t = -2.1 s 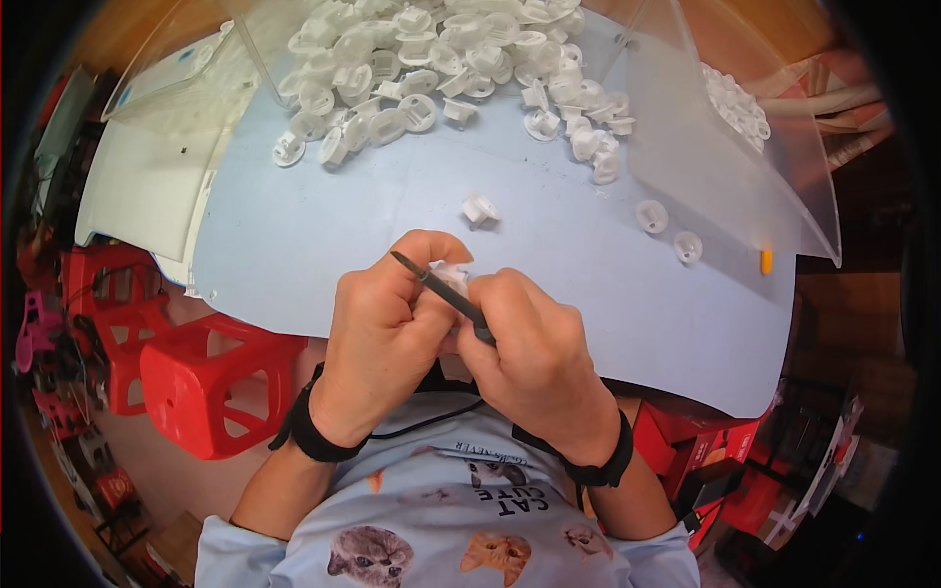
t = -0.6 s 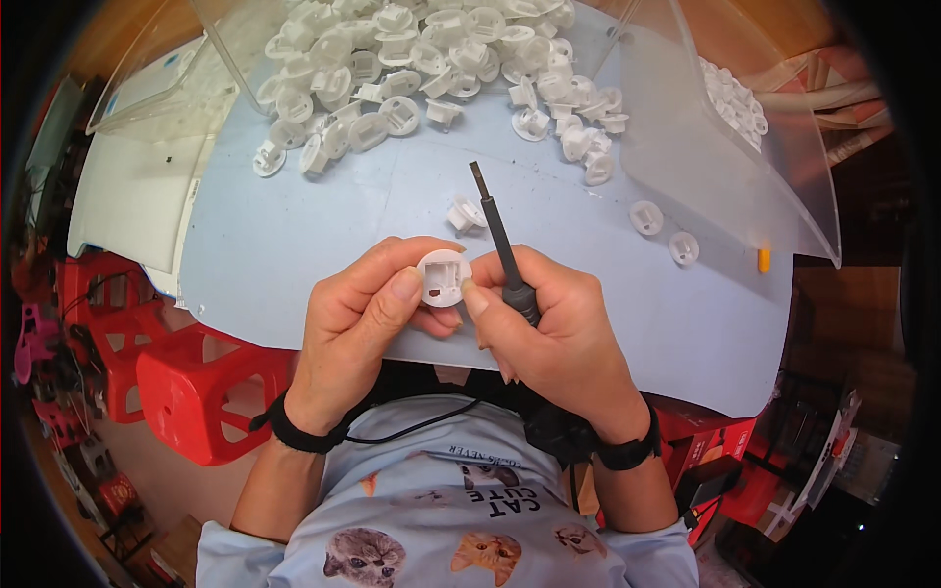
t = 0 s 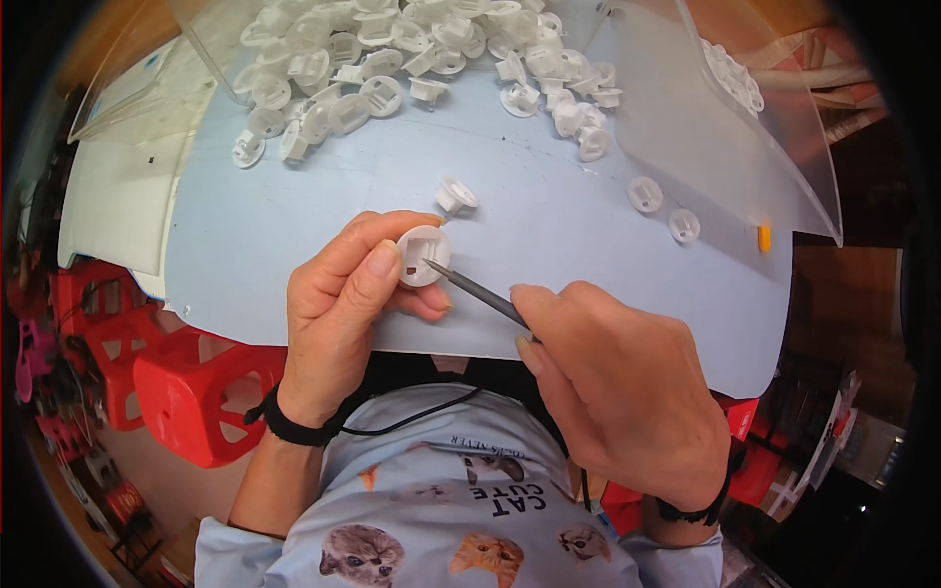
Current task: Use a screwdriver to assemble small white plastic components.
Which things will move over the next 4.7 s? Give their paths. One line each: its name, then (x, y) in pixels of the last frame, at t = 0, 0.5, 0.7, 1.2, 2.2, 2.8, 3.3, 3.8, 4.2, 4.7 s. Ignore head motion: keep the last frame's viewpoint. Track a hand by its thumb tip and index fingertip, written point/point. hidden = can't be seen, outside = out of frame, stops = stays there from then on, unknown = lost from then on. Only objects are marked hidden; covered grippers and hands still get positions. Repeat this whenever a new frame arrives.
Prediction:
dark gray screwdriver: (485, 295) (471, 291) (470, 290) (467, 292) (449, 287) (476, 286) (470, 284) (454, 281) (447, 278) (443, 271)
round white plastic component: (422, 256) (421, 255) (420, 255) (421, 261) (417, 262) (415, 244) (412, 244) (404, 240) (397, 243) (393, 239)
left hand: (387, 245)/(434, 228) (382, 242)/(433, 229) (383, 243)/(434, 230) (386, 249)/(435, 238) (387, 252)/(425, 235) (385, 241)/(422, 212) (383, 243)/(416, 213) (374, 234)/(403, 205) (367, 236)/(397, 206) (367, 235)/(390, 204)
right hand: (544, 361)/(529, 313) (545, 351)/(527, 307) (543, 351)/(525, 306) (544, 349)/(521, 305) (532, 361)/(503, 307) (537, 345)/(523, 301) (527, 343)/(514, 300) (511, 357)/(508, 311) (508, 345)/(503, 323) (488, 329)/(483, 303)

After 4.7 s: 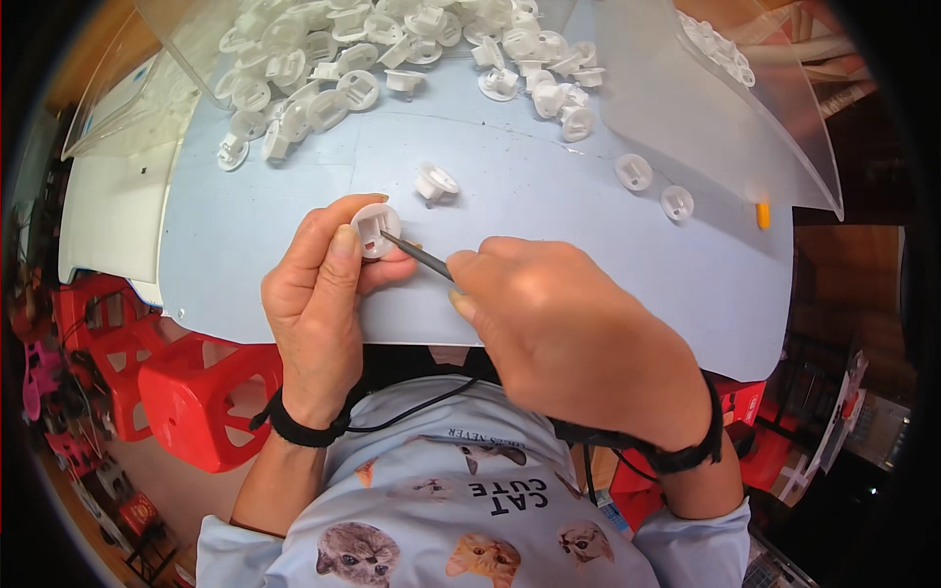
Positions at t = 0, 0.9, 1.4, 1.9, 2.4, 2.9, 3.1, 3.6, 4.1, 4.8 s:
dark gray screwdriver: (425, 259) (471, 263) (445, 266) (425, 260) (417, 254) (412, 246) (413, 248) (407, 251) (436, 243) (405, 204)
round white plastic component: (375, 231) (366, 228) (373, 225) (381, 227) (382, 228) (384, 229) (388, 232) (389, 231) (382, 226) (400, 247)
left hand: (348, 227)/(372, 196) (331, 220)/(371, 187) (340, 220)/(373, 187) (346, 226)/(378, 190) (348, 225)/(382, 191) (350, 226)/(385, 193) (357, 230)/(390, 196) (362, 230)/(391, 200) (350, 224)/(374, 189) (364, 239)/(392, 202)
right hand: (474, 316)/(467, 290) (528, 325)/(511, 280) (524, 325)/(495, 282) (510, 322)/(488, 287) (516, 312)/(480, 277) (524, 294)/(479, 260) (514, 297)/(478, 266) (488, 307)/(477, 290) (526, 312)/(499, 268) (429, 242)/(458, 237)

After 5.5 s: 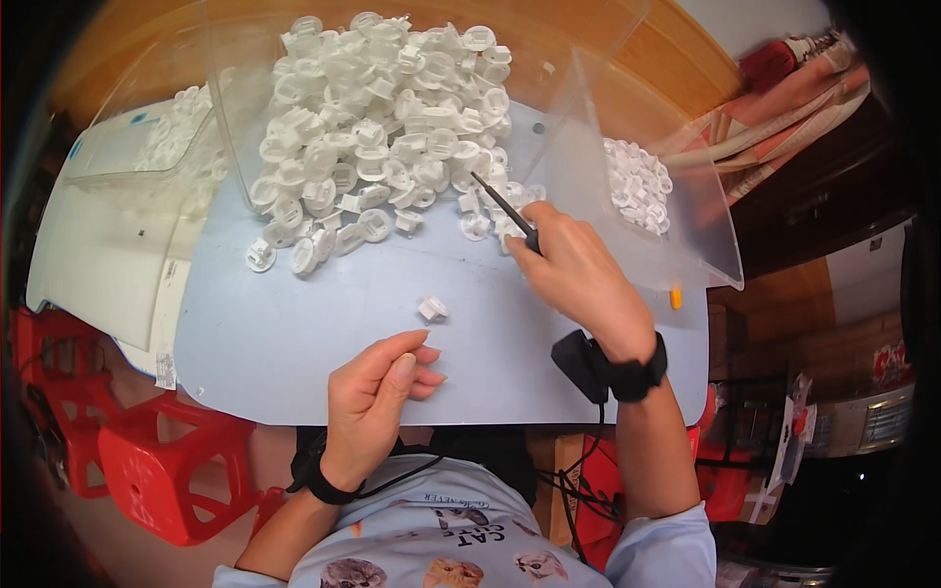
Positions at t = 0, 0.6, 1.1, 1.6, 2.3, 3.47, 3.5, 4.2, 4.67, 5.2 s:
dark gray screwdriver: (509, 212) (488, 239) (420, 354) (452, 310) (463, 307) (489, 301) (491, 300) (470, 314) (467, 318) (462, 310)
round white plastic component: (507, 240) (474, 257) (417, 343) (408, 346) (418, 353) (420, 344) stops
left hand: (406, 359)/(424, 336) (425, 359)/(423, 313) (418, 361)/(423, 321) (382, 336)/(416, 325) (384, 336)/(420, 337) (408, 358)/(412, 317) (409, 358)/(412, 319) (414, 363)/(419, 326) (409, 360)/(415, 327) (410, 356)/(413, 324)
right hand: (523, 239)/(536, 240) (506, 274)/(511, 262) (446, 375)/(419, 328) (435, 349)/(440, 353) (433, 346)/(440, 363) (453, 344)/(450, 357) (454, 344)/(450, 355) (449, 358)/(451, 357) (446, 357)/(448, 353) (443, 350)/(448, 360)

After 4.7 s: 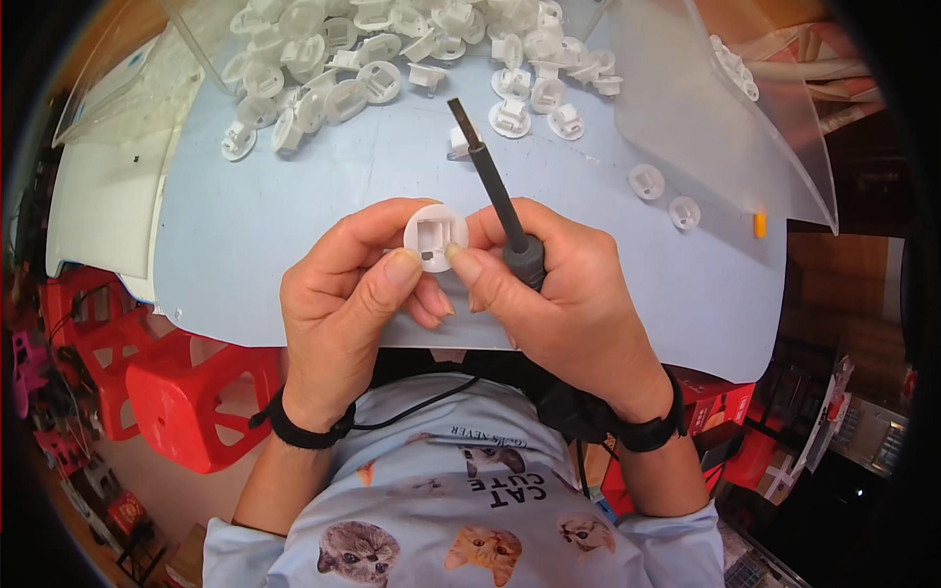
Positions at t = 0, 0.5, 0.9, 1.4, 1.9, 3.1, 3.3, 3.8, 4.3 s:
dark gray screwdriver: (500, 198) (493, 187) (485, 189) (484, 196) (479, 220) (495, 242) (492, 244) (468, 274) (438, 309)
round white plastic component: (435, 237) (434, 235) (435, 234) (437, 238) (449, 243) (462, 258) (458, 261) (465, 263) (456, 272)
left hand: (408, 258)/(426, 212) (411, 252)/(424, 209) (413, 254)/(422, 207) (421, 252)/(426, 205) (445, 258)/(449, 218) (461, 259)/(473, 233) (465, 259)/(474, 244) (463, 267)/(473, 252) (459, 273)/(477, 271)
right hand: (465, 255)/(472, 249) (460, 244)/(472, 260) (458, 251)/(472, 256) (465, 248)/(477, 254) (475, 257)/(491, 256) (489, 277)/(504, 275) (487, 290)/(503, 274) (488, 300)/(512, 290) (478, 310)/(498, 304)

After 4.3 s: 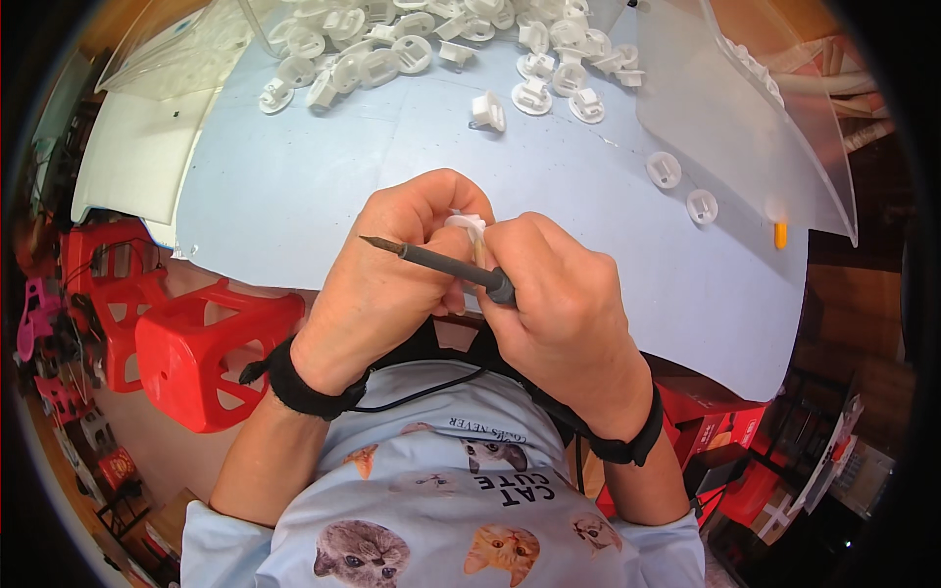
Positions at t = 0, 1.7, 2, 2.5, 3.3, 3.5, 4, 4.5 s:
dark gray screwdriver: (444, 265) (545, 165) (517, 244) (525, 263) (513, 249) (510, 249) (510, 243) (497, 245)
round white plastic component: (466, 229) (483, 200) (459, 188) (458, 191) (457, 193) (457, 194) (456, 198) (449, 198)
left hand: (468, 230)/(487, 232) (453, 187)/(481, 171) (431, 178)/(464, 161) (433, 189)/(453, 161) stops
right hand: (485, 273)/(504, 263) (500, 216)/(499, 213) (538, 285)/(537, 263) (550, 313)/(557, 288) (548, 305)/(548, 276) (550, 303)/(549, 274) (551, 292)/(564, 288) (526, 296)/(525, 287)

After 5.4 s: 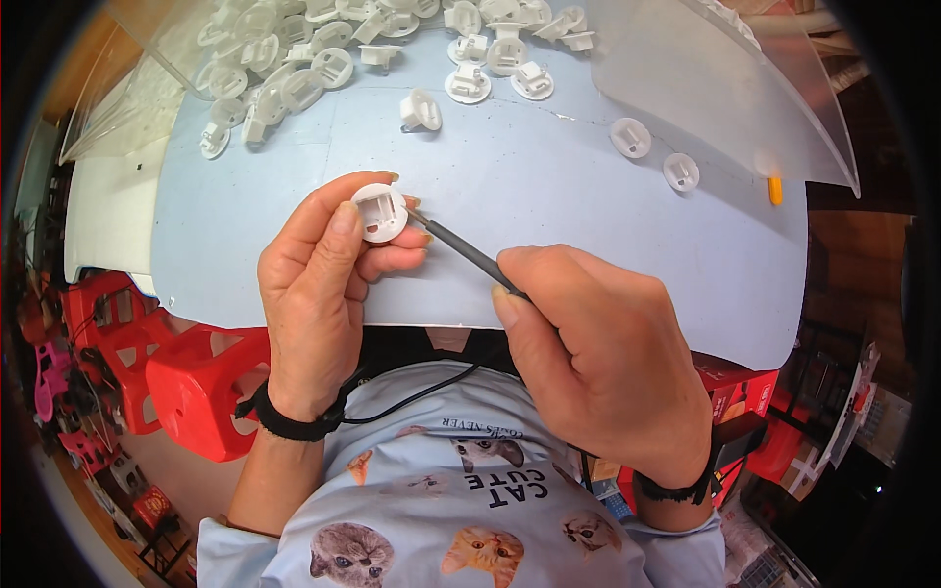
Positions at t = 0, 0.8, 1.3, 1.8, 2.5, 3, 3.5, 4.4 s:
dark gray screwdriver: (470, 253) (458, 251) (464, 266) (439, 253) (423, 250) (421, 178) hidden (483, 80)
round white plastic component: (378, 213) (374, 219) (387, 214) (394, 213) (405, 209) (386, 221) outside hidden
round white plastic component: (532, 81) (532, 81) (532, 81) (532, 81) (532, 81) (532, 81) (532, 81) (462, 154)
left hand: (346, 203)/(387, 178) (349, 206)/(385, 176) (354, 211)/(381, 169) (362, 214)/(385, 170) (381, 214)/(402, 179) (357, 206)/(392, 173) (387, 235)/(417, 199) (393, 239)/(403, 177)
right hand: (528, 305)/(522, 282) (510, 308)/(506, 282) (515, 315)/(513, 291) (497, 310)/(504, 303) (496, 322)/(493, 287) (412, 224)/(448, 218) (731, 28)/(735, 47) (496, 122)/(511, 134)

